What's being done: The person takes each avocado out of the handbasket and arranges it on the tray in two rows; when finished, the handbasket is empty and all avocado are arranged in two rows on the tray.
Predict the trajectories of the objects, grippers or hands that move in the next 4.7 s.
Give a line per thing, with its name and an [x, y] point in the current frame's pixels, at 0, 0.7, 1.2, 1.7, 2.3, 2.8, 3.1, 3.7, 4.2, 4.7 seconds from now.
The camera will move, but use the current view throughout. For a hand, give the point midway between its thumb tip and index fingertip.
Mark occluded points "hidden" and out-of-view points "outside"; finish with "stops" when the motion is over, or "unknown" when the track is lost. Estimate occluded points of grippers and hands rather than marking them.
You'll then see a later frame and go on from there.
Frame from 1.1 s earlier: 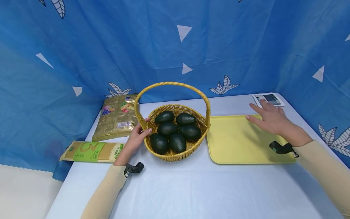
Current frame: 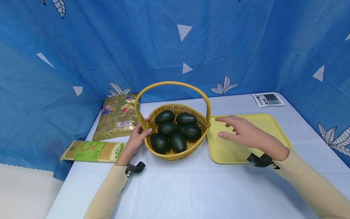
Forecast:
dark green avocado: [190, 131] [189, 132] [189, 133] [188, 133] [189, 133] [189, 131] [190, 130] [206, 137] [223, 136] [219, 125]
right hand: [217, 128] [183, 134] [186, 135] [185, 137] [185, 137] [183, 133] [183, 131] [202, 137] [219, 134] [215, 123]

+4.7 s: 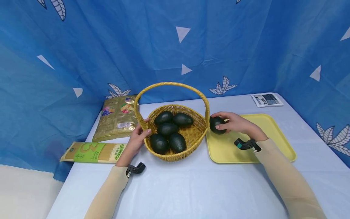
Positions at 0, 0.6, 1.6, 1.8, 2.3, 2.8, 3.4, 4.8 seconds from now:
right hand: [214, 123] [210, 120] [211, 117] [210, 117] [212, 116] [218, 110] [218, 116] [172, 139]

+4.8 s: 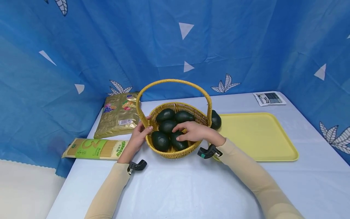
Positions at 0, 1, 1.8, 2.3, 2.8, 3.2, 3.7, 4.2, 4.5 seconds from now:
dark green avocado: [179, 141] [180, 140] [191, 135] [218, 137] [237, 122] [239, 119] stops
right hand: [174, 137] [172, 140] [188, 131] [215, 132] [239, 117] [238, 113] stops

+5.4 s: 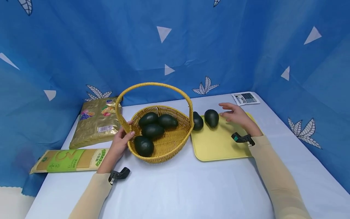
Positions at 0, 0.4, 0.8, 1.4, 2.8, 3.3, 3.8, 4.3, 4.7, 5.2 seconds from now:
right hand: [221, 108] [219, 107] [215, 111] [211, 114] [222, 108] [220, 106] [187, 130] [148, 141] [142, 146] [144, 151]

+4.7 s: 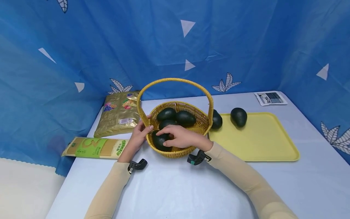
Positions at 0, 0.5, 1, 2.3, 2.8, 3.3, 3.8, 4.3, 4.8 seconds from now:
dark green avocado: [162, 141] [164, 143] [164, 144] [211, 131] [253, 120] [272, 115] stops
right hand: [159, 141] [161, 146] [162, 148] [213, 130] [255, 118] [270, 109] [271, 112] stops

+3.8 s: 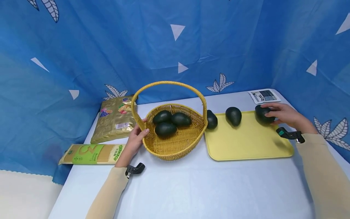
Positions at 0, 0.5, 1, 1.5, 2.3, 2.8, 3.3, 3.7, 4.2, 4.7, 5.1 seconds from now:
right hand: [264, 110] [265, 111] [267, 109] [264, 110] [264, 112] [267, 110] [270, 104] [257, 101] [222, 114] [179, 130] [165, 128]

